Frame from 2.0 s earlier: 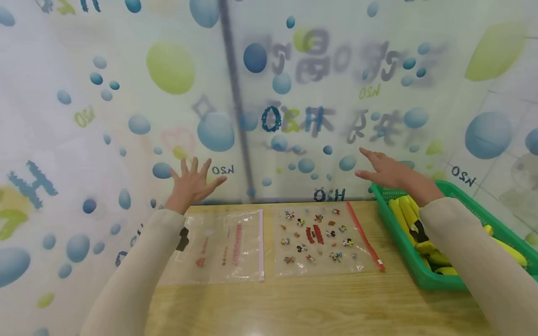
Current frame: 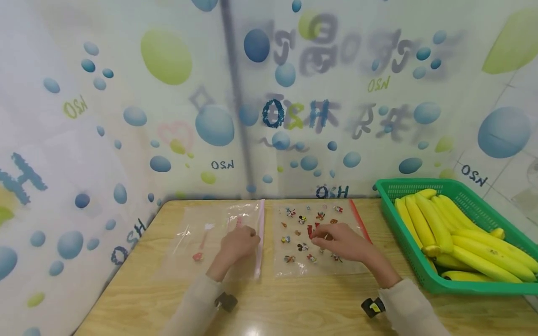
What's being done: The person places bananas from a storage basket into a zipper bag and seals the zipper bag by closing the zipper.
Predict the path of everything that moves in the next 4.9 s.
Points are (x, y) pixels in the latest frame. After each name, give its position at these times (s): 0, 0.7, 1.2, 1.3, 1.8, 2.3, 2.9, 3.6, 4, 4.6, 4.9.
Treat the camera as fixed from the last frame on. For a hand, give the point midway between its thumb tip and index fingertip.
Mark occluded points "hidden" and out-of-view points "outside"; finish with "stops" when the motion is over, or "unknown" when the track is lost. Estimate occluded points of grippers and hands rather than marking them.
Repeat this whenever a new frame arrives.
clear zipper bag with pink zipper: (215, 241) (242, 238) (252, 240) (252, 240) (254, 244) (255, 246) (258, 245) (270, 243) stops
left hand: (249, 242) (276, 235) (281, 236) (283, 230) (280, 224) (278, 224) (272, 221) (253, 213) (262, 218) (270, 214) (270, 214)
right hand: (306, 240) (282, 230) (281, 229) (282, 230) (282, 230) (281, 232) (282, 237) (299, 228) (298, 232) (310, 223) (351, 220)

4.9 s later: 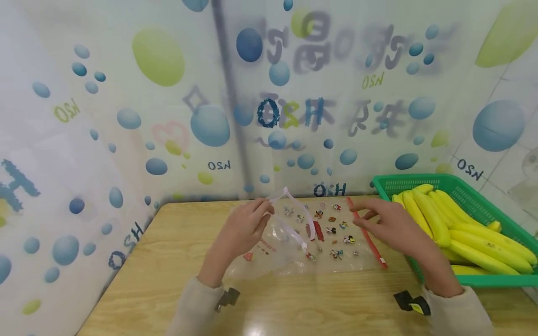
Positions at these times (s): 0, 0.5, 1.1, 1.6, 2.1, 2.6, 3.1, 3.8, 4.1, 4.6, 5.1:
clear zipper bag with pink zipper: (269, 239) (268, 239) (268, 240) (268, 240) (267, 240) (267, 241) (266, 241) (265, 241) (264, 242) (261, 242) (258, 242)
bunch of yellow bananas: (427, 215) (427, 215) (425, 210) (423, 216) (428, 211) (424, 199) (396, 195) (340, 209) (320, 219) (300, 229) (285, 232)
right hand: (348, 217) (415, 235) (419, 242) (433, 225) (448, 205) (450, 189) (426, 185) (363, 193) (339, 200) (312, 207) (296, 213)

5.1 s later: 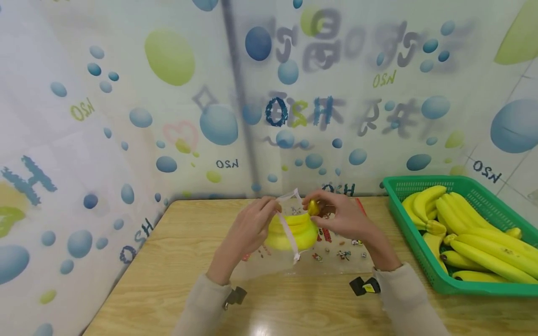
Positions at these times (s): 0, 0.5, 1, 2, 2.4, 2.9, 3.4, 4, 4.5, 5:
clear zipper bag with pink zipper: (264, 241) (257, 241) (256, 242) (257, 242) (259, 243) (262, 244) (267, 245) (269, 247) (270, 247) (275, 245)
bunch of yellow bananas: (291, 232) (280, 237) (271, 243) (257, 252) (257, 258) (260, 260) (263, 260) (263, 265) stops
right hand: (303, 213) (293, 220) (285, 225) (271, 239) (270, 245) (277, 239) (278, 237) (279, 241) (293, 229) (339, 216)

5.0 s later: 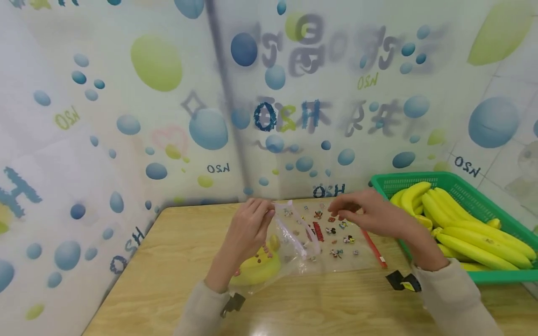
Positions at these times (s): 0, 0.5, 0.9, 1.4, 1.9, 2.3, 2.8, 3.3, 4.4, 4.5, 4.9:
bunch of yellow bananas: (481, 246) (481, 246) (481, 246) (481, 246) (481, 246) (481, 246) (481, 246) (478, 233) (473, 204) (466, 197) (410, 180)
right hand: (329, 214) (389, 200) (405, 219) (411, 224) (418, 220) (419, 216) (424, 227) unknown

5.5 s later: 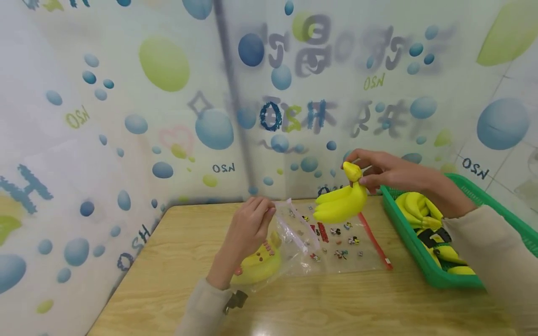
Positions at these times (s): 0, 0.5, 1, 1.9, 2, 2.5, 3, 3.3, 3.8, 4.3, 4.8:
bunch of yellow bananas: (343, 201) (319, 216) (298, 219) (276, 232) (276, 231) (274, 233) (272, 233) (271, 234) (269, 236) stops
right hand: (347, 176) (326, 195) (305, 204) (286, 221) (286, 222) (284, 224) (283, 224) (277, 225) (279, 224) (277, 228) (279, 222)

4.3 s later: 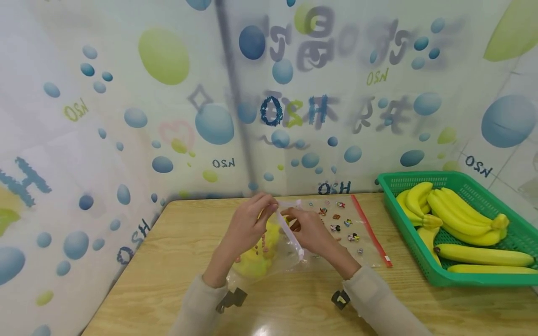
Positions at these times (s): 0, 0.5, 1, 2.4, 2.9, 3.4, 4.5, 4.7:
single yellow banana: (427, 239) (427, 239) (427, 239) (427, 239) (430, 244) (431, 243) (440, 221) (445, 212)
left hand: (273, 209) (270, 205) (256, 194) (259, 198) stops
right hand: (276, 225) (278, 219) (299, 211) (415, 241) (418, 241) (408, 236) (435, 211) (437, 204)

